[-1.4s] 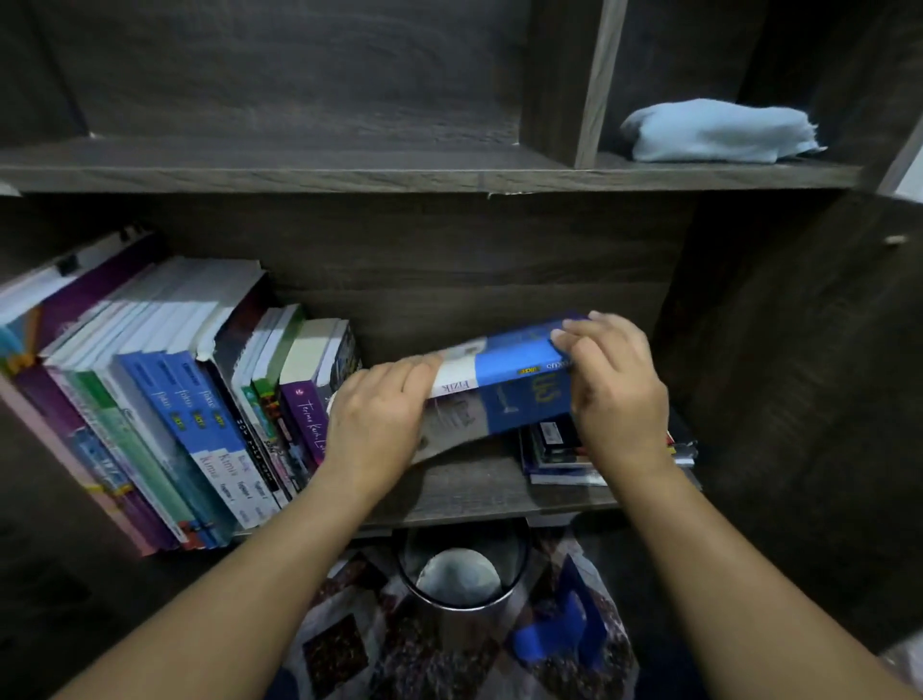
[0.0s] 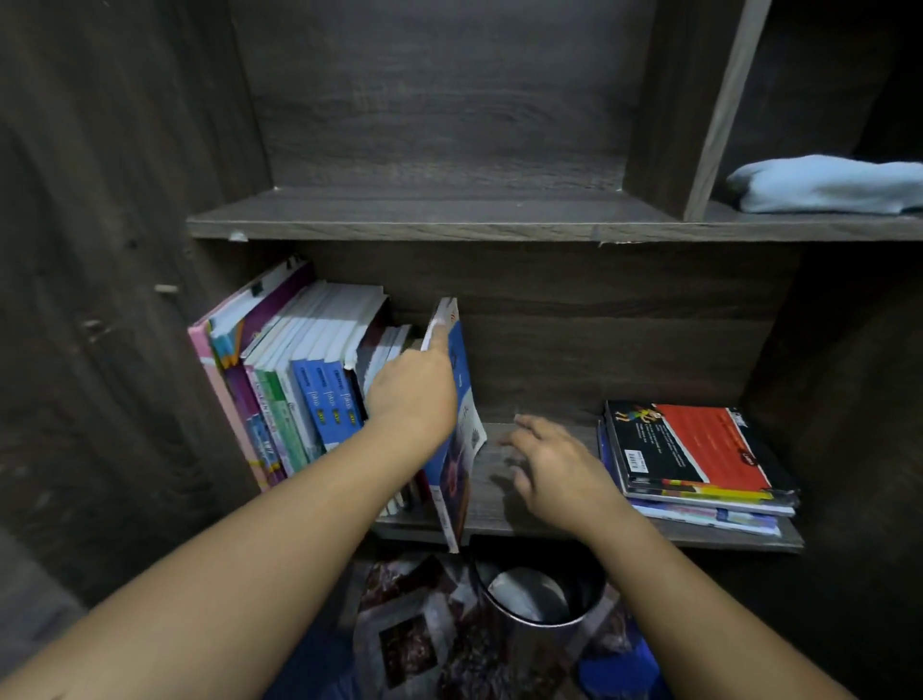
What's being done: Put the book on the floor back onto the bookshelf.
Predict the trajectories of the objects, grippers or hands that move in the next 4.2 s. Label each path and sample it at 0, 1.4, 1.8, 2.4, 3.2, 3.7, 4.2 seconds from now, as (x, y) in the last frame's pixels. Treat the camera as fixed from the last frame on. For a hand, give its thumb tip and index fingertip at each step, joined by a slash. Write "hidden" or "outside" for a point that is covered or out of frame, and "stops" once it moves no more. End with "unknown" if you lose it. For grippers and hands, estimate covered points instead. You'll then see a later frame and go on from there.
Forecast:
blue and white physics textbook: (453, 433) (313, 546) (318, 554) (353, 443) (363, 433) stops
thick purple novel: (421, 441) (421, 441) (422, 467) (459, 456) (417, 433) (409, 419) (442, 404)
tall black book: (363, 354) (372, 419) (385, 396) (420, 394) (381, 416) stops
left hand: (417, 377)/(434, 302) (271, 429)/(286, 329) (301, 432)/(313, 336) (317, 367)/(342, 292) (364, 442)/(355, 330) (355, 450)/(311, 345) (457, 455)/(454, 410)
right hand: (513, 465)/(500, 429) (356, 388)/(357, 341) (374, 405)/(392, 328) (427, 403)/(447, 364) (419, 428)/(411, 327) (435, 445)/(457, 350) (519, 448)/(526, 405)

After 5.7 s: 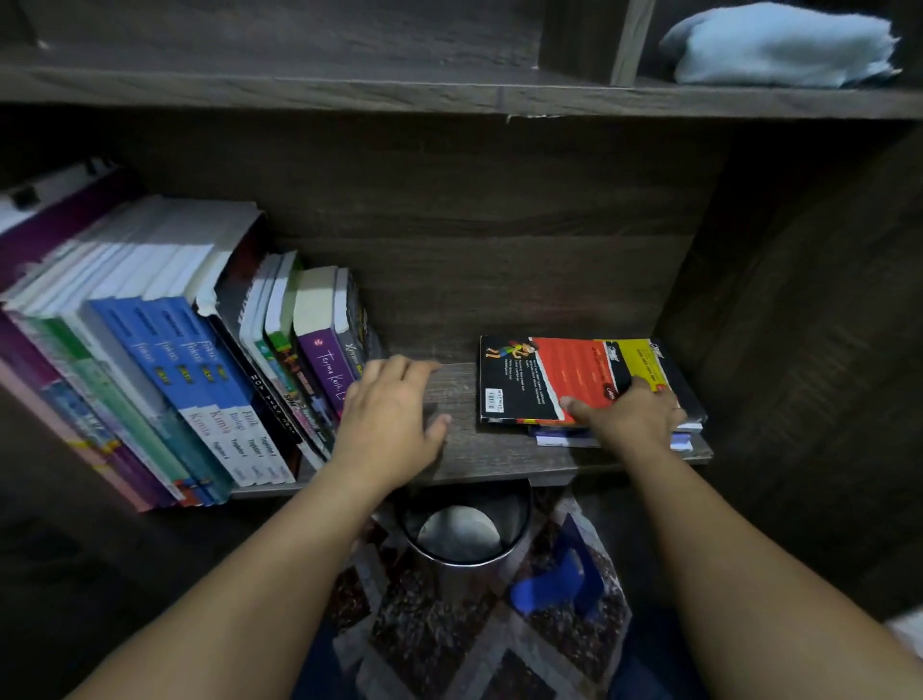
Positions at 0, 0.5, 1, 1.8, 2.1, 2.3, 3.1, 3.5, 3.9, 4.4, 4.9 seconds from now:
black and red comic book: (555, 381) (522, 383) (399, 349) (347, 345) stops
black and yellow comic book: (646, 367) (646, 367) (646, 367) (614, 381) (607, 383) (563, 389) (500, 395) (435, 360) (368, 362) (379, 374) (379, 374)
left hand: (449, 407)/(435, 354) (371, 390)/(346, 332) (336, 375)/(325, 313) (435, 411)/(430, 349) (458, 422)/(451, 363) (465, 430)/(459, 373) (428, 405)/(417, 343) (321, 366)/(298, 310) (311, 391)/(290, 324) (363, 375)/(343, 322) (441, 408)/(431, 353)
right hand: (562, 398)/(634, 385) (541, 387)/(591, 367) (430, 352)/(438, 290) (547, 426)/(547, 377) (576, 420)/(575, 379) (543, 428)/(529, 390) (522, 395)/(576, 348) (444, 356)/(467, 299) (366, 382)/(371, 309) (463, 385)/(466, 346) (537, 442)/(545, 390)

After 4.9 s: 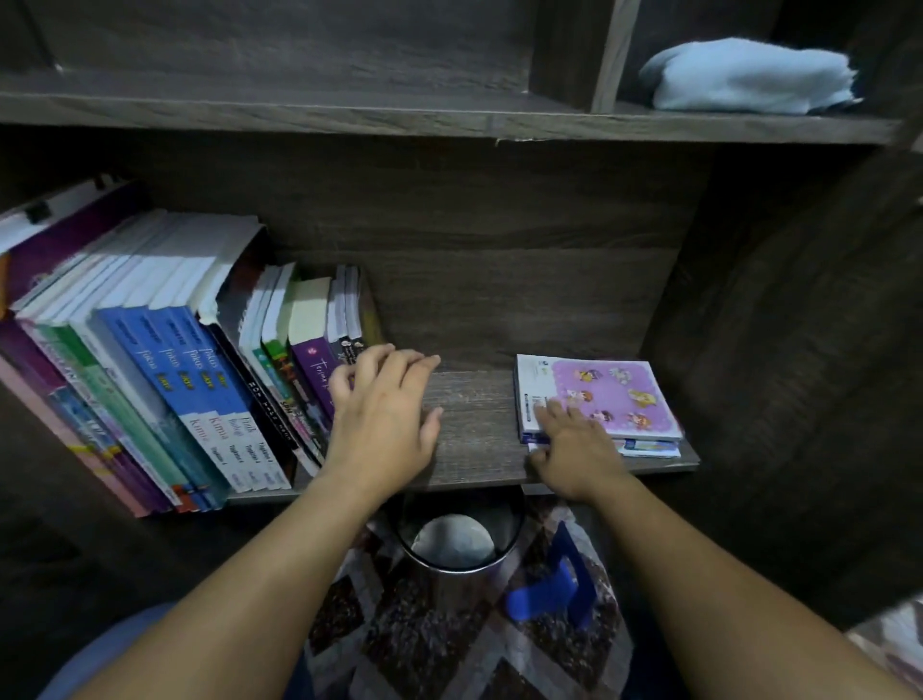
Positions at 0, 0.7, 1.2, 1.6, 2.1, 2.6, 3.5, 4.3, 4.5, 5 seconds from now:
thin lilac and white book: (598, 397) (534, 397) (433, 371) (363, 361) (345, 365) (360, 345) stops
dark maroon illustrated book: hidden (595, 395) (595, 395) (595, 395) (595, 395) (597, 394) (545, 403) (462, 374) (433, 361) (387, 368)
left hand: (436, 414)/(427, 361) (419, 404)/(407, 348) (341, 383)/(314, 325) (341, 400)/(317, 328) (339, 402)/(310, 327) (410, 422)/(400, 359) (395, 394)/(358, 313) (366, 377)/(343, 304) (347, 379)/(334, 302) (350, 386)/(330, 308)
right hand: (530, 448)/(538, 398) (544, 411)/(601, 394) (435, 385)/(463, 308) (405, 407)/(405, 383) (405, 427)/(404, 365) (510, 425)/(519, 405) (545, 418)/(615, 401) (483, 358)/(526, 312) (419, 386)/(431, 365) (401, 436)/(391, 361)

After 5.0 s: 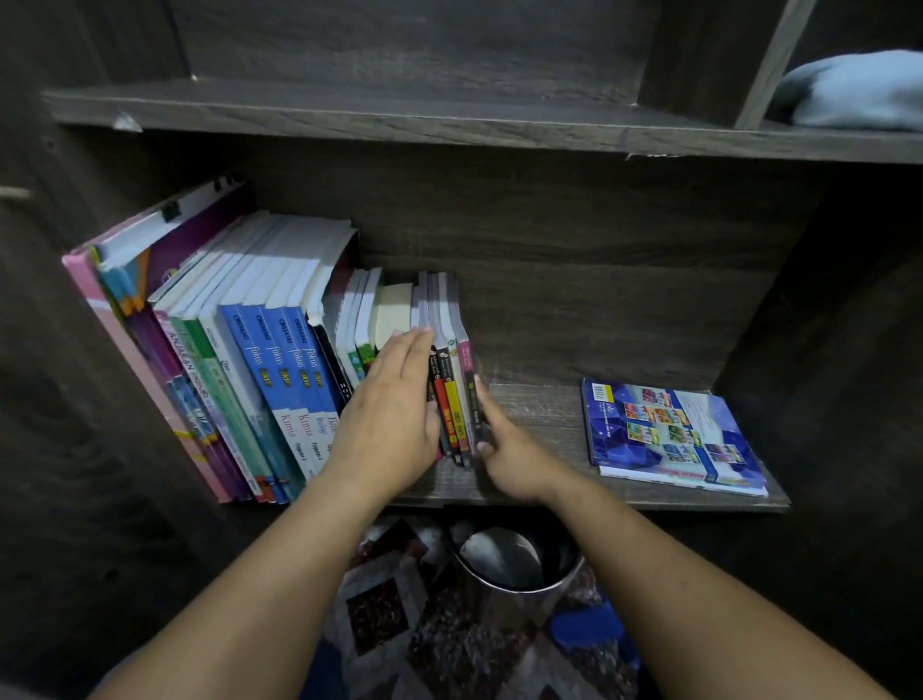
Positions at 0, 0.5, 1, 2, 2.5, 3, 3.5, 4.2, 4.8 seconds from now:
blue-violet book with picture grid: (672, 434) (690, 438) (675, 430) (589, 388) (490, 377) (482, 380) (494, 371) stops
thin white book with green cartoon cover: hidden hidden hidden (685, 445) (685, 445) (685, 445) (680, 445) (627, 440) (493, 381)
left hand: (437, 395)/(425, 315) (506, 420)/(503, 352) (529, 440)/(527, 373) (444, 402)/(434, 329) (438, 407)/(438, 324) (440, 401)/(435, 319) (499, 404)/(490, 338) (503, 406)/(494, 340) (437, 391)/(429, 322)
right hand: (474, 448)/(468, 370) (602, 436)/(613, 414) (660, 449)/(744, 442) (598, 376)/(629, 356) (479, 438)/(497, 380) (491, 454)/(485, 383) (600, 427)/(611, 403) (628, 459)/(731, 455) (492, 414)/(485, 360)

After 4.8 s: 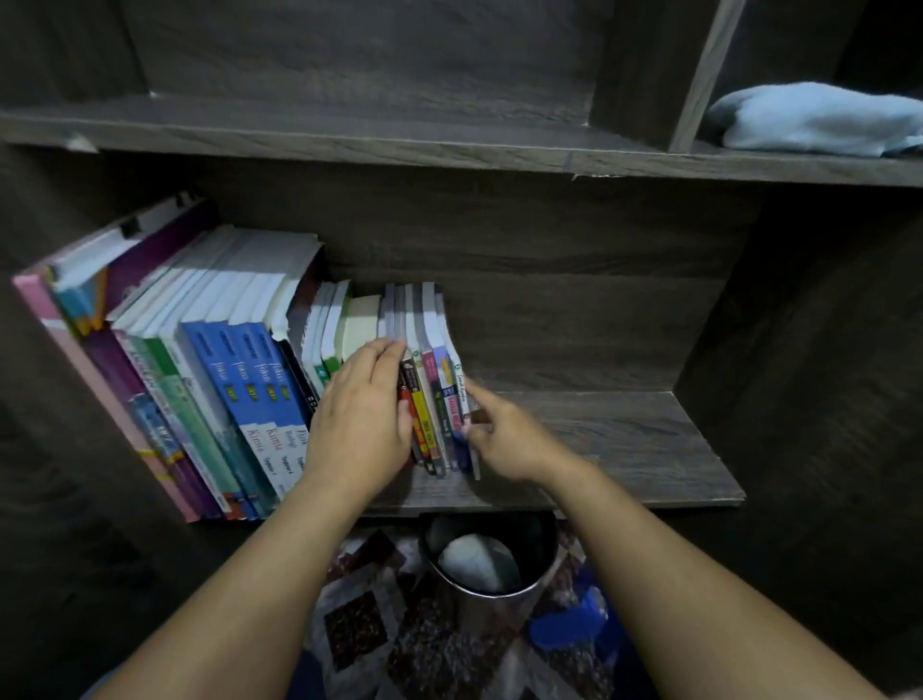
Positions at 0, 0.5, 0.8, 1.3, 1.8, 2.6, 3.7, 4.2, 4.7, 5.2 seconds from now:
black and red comic book: (407, 401) (407, 401) (407, 401) (407, 401) (407, 401) (407, 401) (437, 434) stops
black and yellow comic book: (420, 404) (420, 404) (420, 404) (420, 404) (420, 404) (420, 404) (449, 437) stops
blue-violet book with picture grid: (450, 393) (450, 393) (450, 393) (450, 393) (431, 353) (361, 516) (348, 542) (348, 440) (340, 414) (340, 384)
thin white book with green cartoon cover: (461, 390) (463, 381) (462, 388) (457, 368) (455, 378) (430, 319) (455, 302) stops
thick purple novel: (361, 325) (361, 325) (361, 325) (361, 325) (361, 325) (361, 325) (390, 398) (392, 398) (388, 399) (386, 403)
left hand: (405, 401)/(396, 333) (415, 411)/(404, 339) (424, 404)/(407, 335) (462, 388)/(440, 378) (454, 396)/(423, 310) (358, 449)/(350, 336) (360, 446)/(354, 341) (340, 402)/(323, 310) (329, 387)/(311, 299) (389, 386)/(331, 307)
right hand: (461, 422)/(453, 369) (459, 434)/(448, 383) (468, 450)/(452, 370) (490, 438)/(466, 370) (495, 445)/(453, 379) (406, 392)/(410, 324) (387, 367)/(402, 341) stops

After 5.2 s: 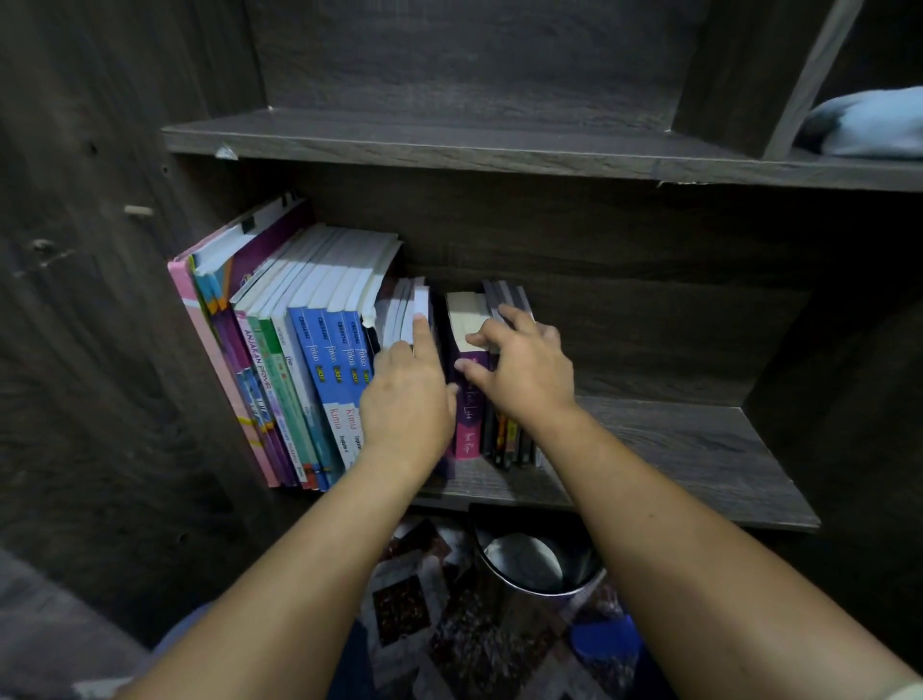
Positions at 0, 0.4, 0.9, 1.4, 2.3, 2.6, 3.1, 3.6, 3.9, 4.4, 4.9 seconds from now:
black and red comic book: (500, 430) (493, 419) (482, 396) (471, 395) (478, 310) (474, 318) (467, 350) (389, 501) (388, 504) (439, 365) (435, 426)
black and yellow comic book: (512, 433) (505, 429) (493, 396) (483, 395) (489, 310) (485, 318) (477, 348) (416, 493) (416, 493) (448, 352) (444, 426)
thin lilac and white book: hidden hidden (501, 391) (492, 386) (493, 359) (493, 359) (490, 370) (471, 325) (492, 310) (508, 305) (499, 371)
dark maroon illustrated book: hidden hidden (510, 386) (501, 383) (503, 376) (503, 376) (499, 370) (482, 318) (501, 303) (516, 301) (507, 371)
blue-violet book with picture grid: (430, 368) (434, 390) (421, 323) stops
thin white book with green cartoon cover: (524, 300) (518, 303) (518, 371) (511, 368) (511, 377) (512, 373) (510, 363) (491, 307) (508, 296) (523, 298) (511, 358)
thick purple novel: (467, 390) (460, 383) (452, 331) (452, 331) (452, 331) (452, 331) (452, 331) (448, 364) (461, 376) (479, 377) (469, 385)
left hand: (458, 377)/(411, 301) (406, 393)/(399, 336) (406, 384)/(379, 363) (413, 393)/(391, 367) (491, 384)/(479, 336) (487, 394)/(474, 378) (473, 402)/(454, 302) (411, 431)/(424, 326) (409, 432)/(423, 328) (430, 390)/(427, 299) (449, 437)/(438, 335)
right hand: (461, 361)/(473, 336) (473, 382)/(466, 320) (479, 437)/(510, 378) (471, 431)/(507, 361) (523, 415)/(524, 341) (516, 401)/(516, 317) (502, 387)/(506, 318) (456, 386)/(435, 334) (446, 365)/(465, 346) (469, 365)/(490, 350) (485, 388)/(479, 310)

